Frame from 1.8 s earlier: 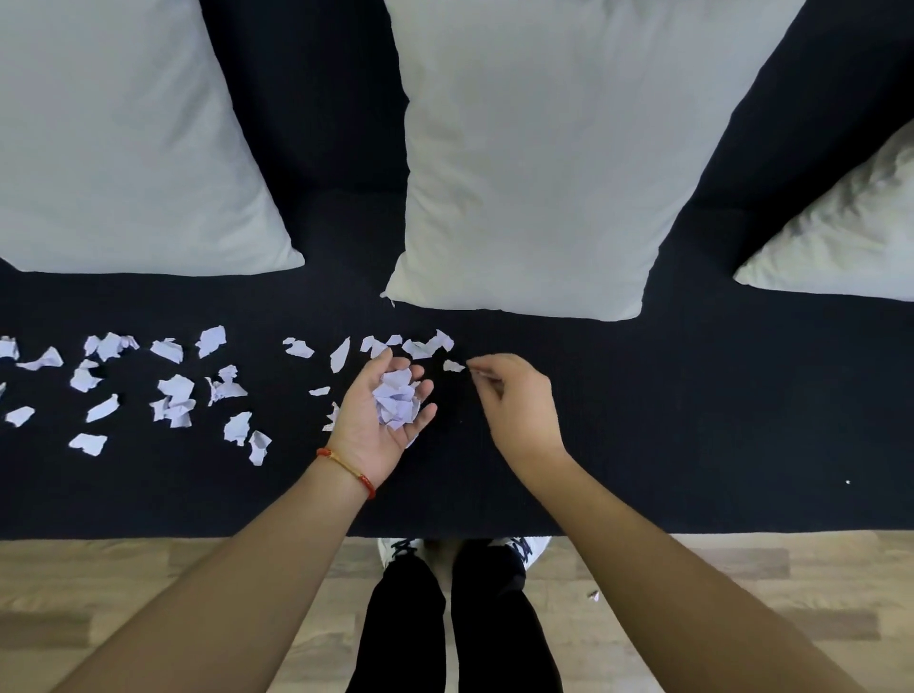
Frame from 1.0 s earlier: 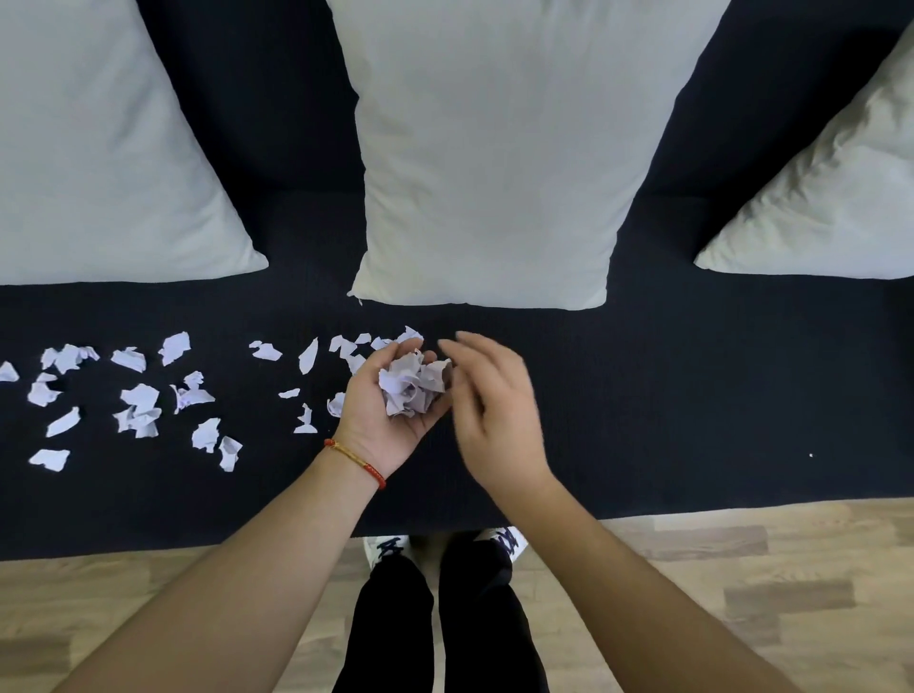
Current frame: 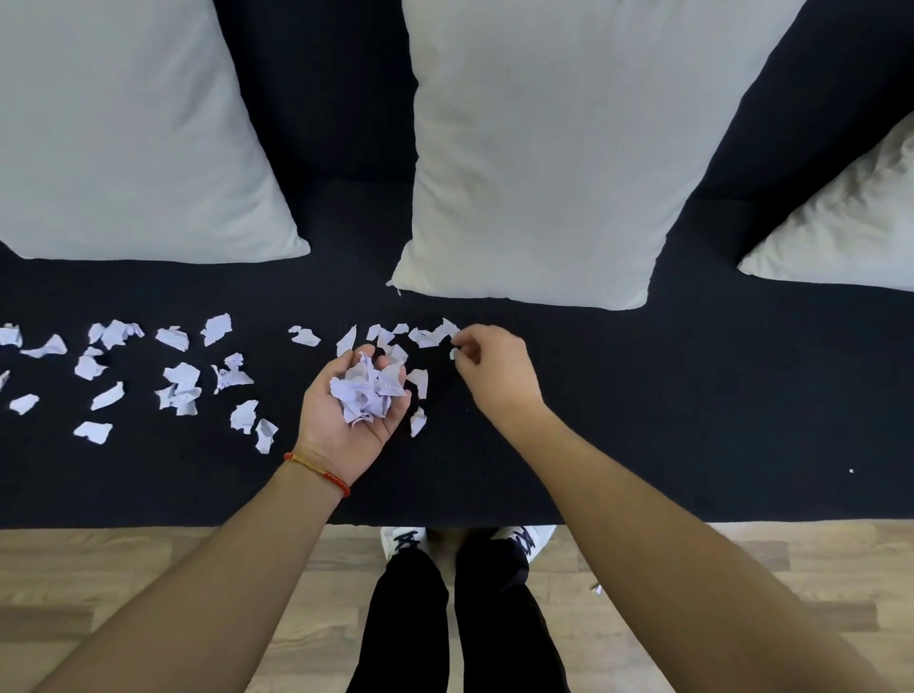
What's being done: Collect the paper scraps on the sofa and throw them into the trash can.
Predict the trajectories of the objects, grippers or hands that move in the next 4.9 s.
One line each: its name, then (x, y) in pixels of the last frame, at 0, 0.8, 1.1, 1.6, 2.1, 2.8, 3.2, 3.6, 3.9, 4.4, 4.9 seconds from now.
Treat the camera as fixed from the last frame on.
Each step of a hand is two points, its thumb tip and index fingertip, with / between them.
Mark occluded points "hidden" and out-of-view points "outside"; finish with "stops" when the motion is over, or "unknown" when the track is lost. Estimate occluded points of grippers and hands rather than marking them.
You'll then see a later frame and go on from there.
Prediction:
bunch of white paper scraps: (366, 390) (342, 401) (339, 396) (360, 383) (446, 309) (227, 73) hidden hidden hidden outside outside
left hand: (358, 352)/(374, 352) (308, 362)/(322, 361) (305, 360)/(316, 359) (314, 342)/(335, 345) (403, 166)/(446, 219) unknown
right hand: (464, 350)/(457, 341) (398, 429)/(402, 385) (430, 394)/(406, 377) (440, 323)/(431, 328) (451, 248)/(437, 260) unknown

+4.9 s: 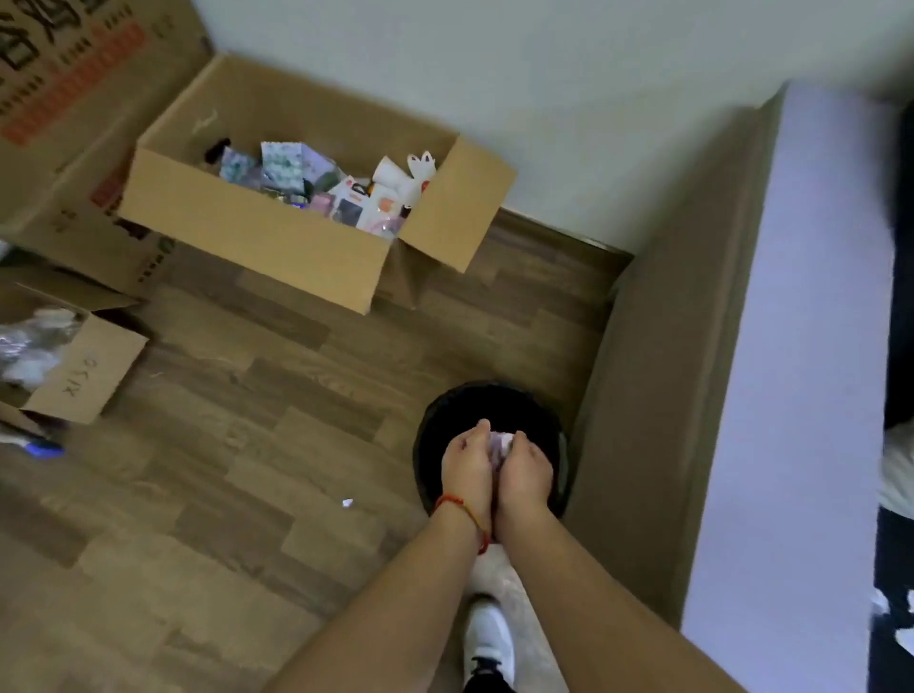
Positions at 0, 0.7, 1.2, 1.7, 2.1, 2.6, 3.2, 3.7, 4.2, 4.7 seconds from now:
bunch of white paper scraps: (498, 446) (476, 463) (476, 463) (476, 463) (476, 463) (476, 463) (476, 463) hidden hidden hidden
small white paper scrap: (347, 503) (347, 503) (378, 477) (410, 450) (435, 429) hidden hidden hidden hidden hidden
left hand: (489, 427)/(506, 441) (429, 428)/(430, 429) (352, 495)/(355, 479) (350, 494)/(353, 485) (441, 431)/(439, 431) (500, 386)/(496, 390) outside unknown
right hand: (512, 437)/(489, 440) (510, 462)/(508, 459) (483, 433)/(470, 425) (490, 421)/(481, 416) (510, 468)/(499, 459) (552, 457)/(538, 447) unknown

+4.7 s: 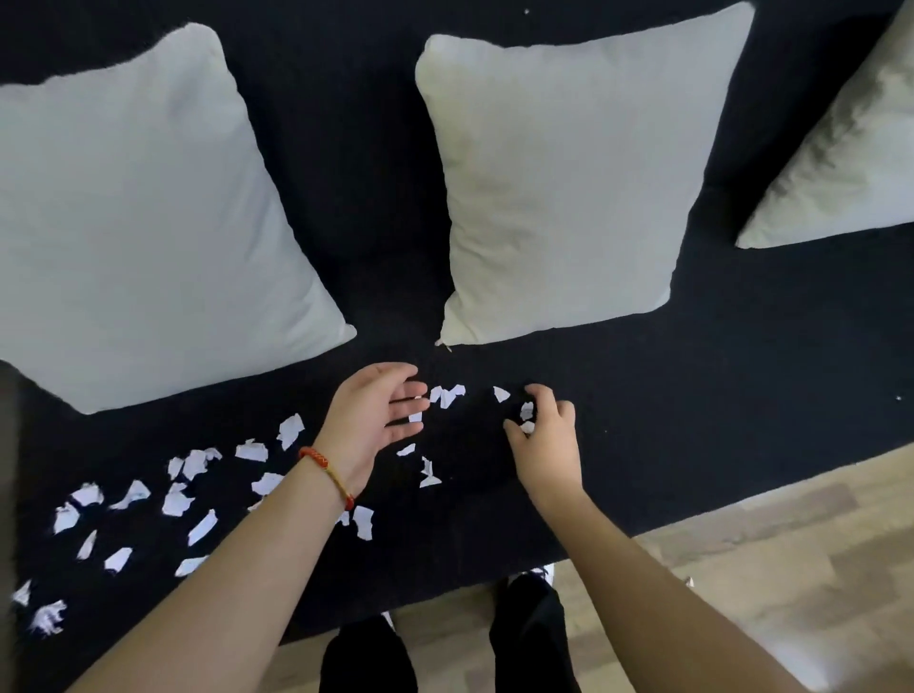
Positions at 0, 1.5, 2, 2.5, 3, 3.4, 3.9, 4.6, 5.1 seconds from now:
bunch of white paper scraps: hidden (324, 448) (317, 458) (351, 459) (308, 459) (310, 477) (351, 466) (289, 430) (256, 448)
left hand: (409, 370)/(416, 372) (312, 401)/(347, 415) (304, 423)/(340, 423) (339, 424)/(370, 423) (291, 424)/(320, 422) (295, 440)/(326, 438) (340, 423)/(366, 428) (273, 398)/(304, 395) (237, 416)/(267, 414)
right hand: (512, 421)/(528, 390) (414, 406)/(424, 376) (418, 433)/(414, 433) (355, 460)/(345, 448) (419, 487)/(410, 437) (430, 461)/(424, 465) (348, 448)/(346, 448) (435, 395)/(422, 394) (425, 400)/(421, 392)

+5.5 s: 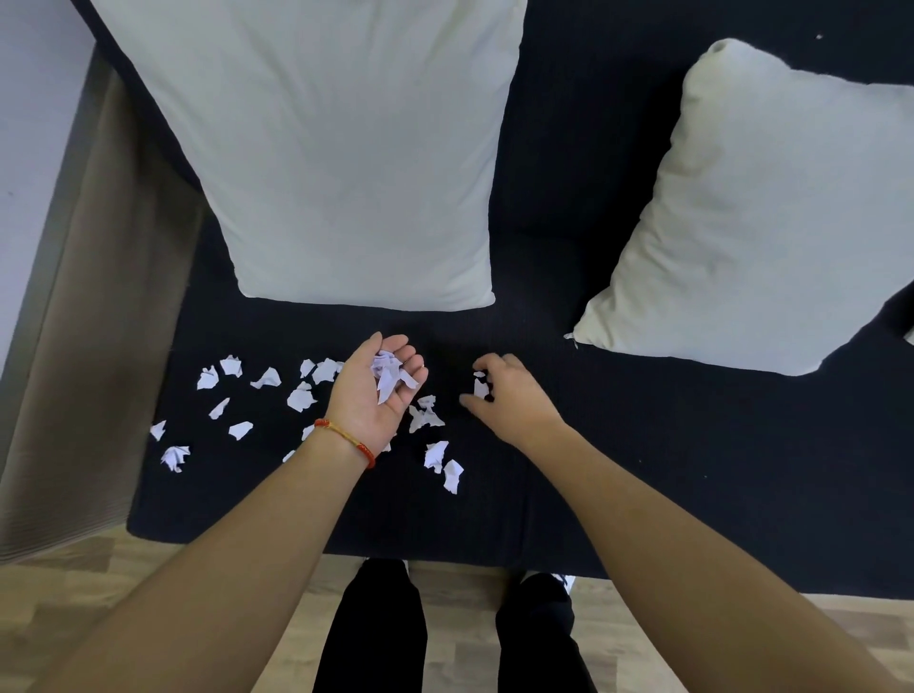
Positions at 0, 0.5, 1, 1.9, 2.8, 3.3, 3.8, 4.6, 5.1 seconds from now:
bunch of white paper scraps: (391, 373) (396, 387) (406, 396) (341, 398) (348, 407) (391, 384) (347, 382) (346, 418) (344, 415)
left hand: (381, 339)/(410, 346) (385, 355)/(415, 361) (405, 358)/(419, 372) (331, 363)/(346, 373) (336, 376)/(365, 378) (379, 348)/(403, 359) (336, 344)/(360, 356) (341, 383)/(362, 392) (335, 378)/(356, 385)
right hand: (467, 393)/(476, 362) (477, 411)/(468, 410) (497, 384)/(497, 368) (464, 384)/(459, 375) (432, 390)/(423, 393) (402, 333)/(395, 363) (424, 476)/(448, 438) (358, 413)/(356, 414) (337, 409)/(340, 390)

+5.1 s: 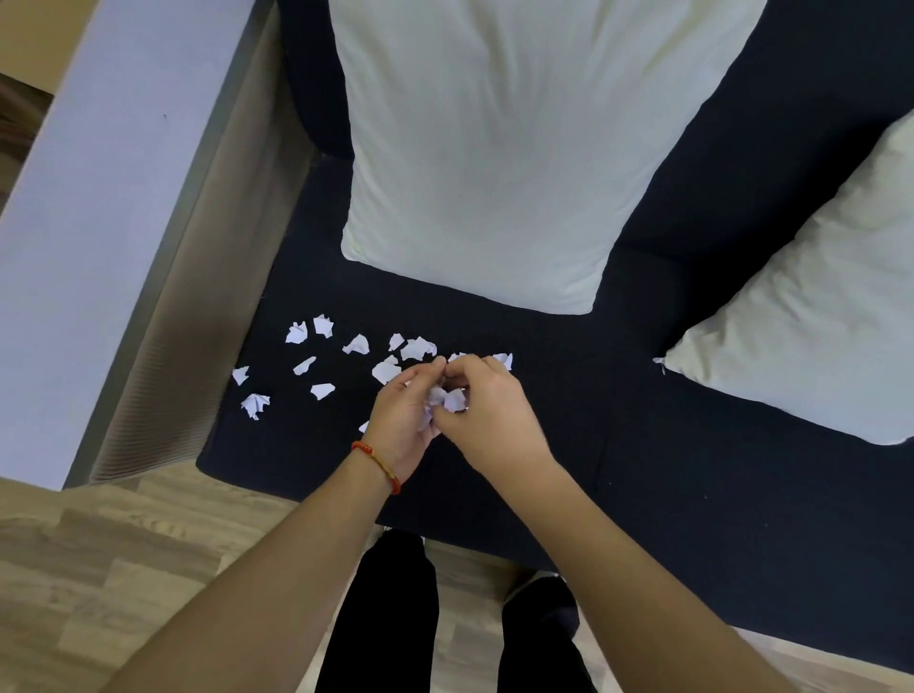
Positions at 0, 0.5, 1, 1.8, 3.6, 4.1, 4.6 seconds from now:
bunch of white paper scraps: (444, 402) (384, 402) (374, 405) (406, 370) (775, 474) (315, 446) outside
left hand: (441, 363)/(457, 373) (381, 356)/(395, 373) (365, 361)/(381, 375) (397, 339)/(413, 346) outside unknown
right hand: (442, 395)/(444, 376) (448, 392)/(474, 346) (444, 391)/(444, 373) (463, 350)/(459, 336) unknown

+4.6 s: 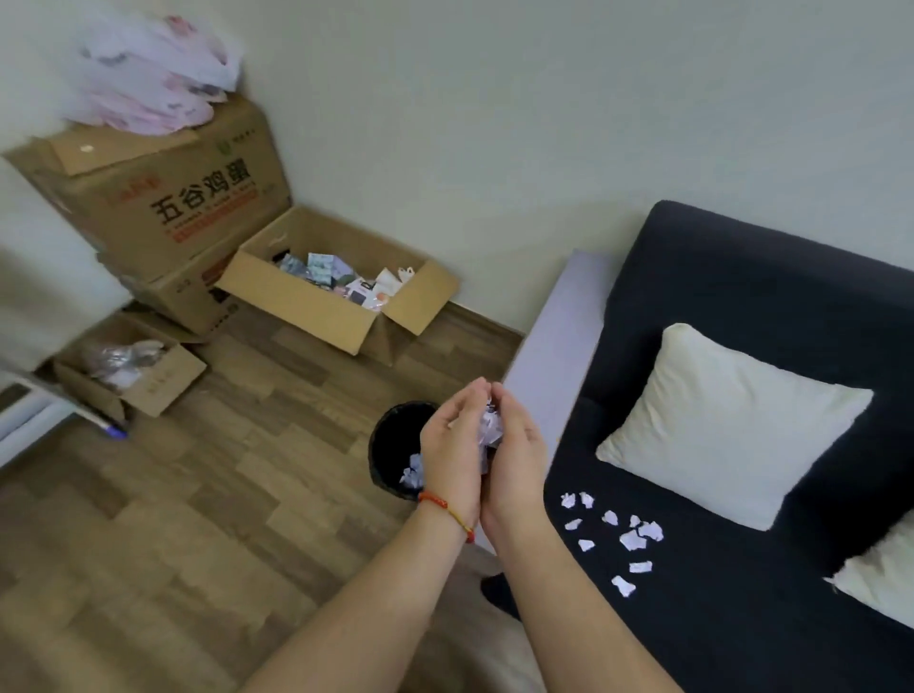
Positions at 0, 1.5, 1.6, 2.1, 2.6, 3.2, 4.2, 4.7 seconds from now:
bunch of white paper scraps: (488, 429) (415, 460) (419, 458) (419, 458) hidden hidden hidden hidden
small bunch of white paper scraps: (641, 534) (641, 534) (641, 534) (641, 534) (641, 534) (641, 534) (661, 545) (672, 551)
left hand: (487, 392)/(500, 394) (403, 440)/(407, 444) (402, 438)/(403, 437) (424, 366)/(424, 366) (539, 345)/(551, 349) (683, 449)/(691, 453) (595, 508)/(602, 510) (670, 523)/(695, 534)
right hand: (500, 400)/(486, 390) (425, 451)/(419, 453) (425, 447)/(425, 451) (435, 366)/(430, 366) (587, 370)/(573, 366) (700, 519)/(698, 515) (632, 542)/(624, 539) (679, 538)/(674, 531)

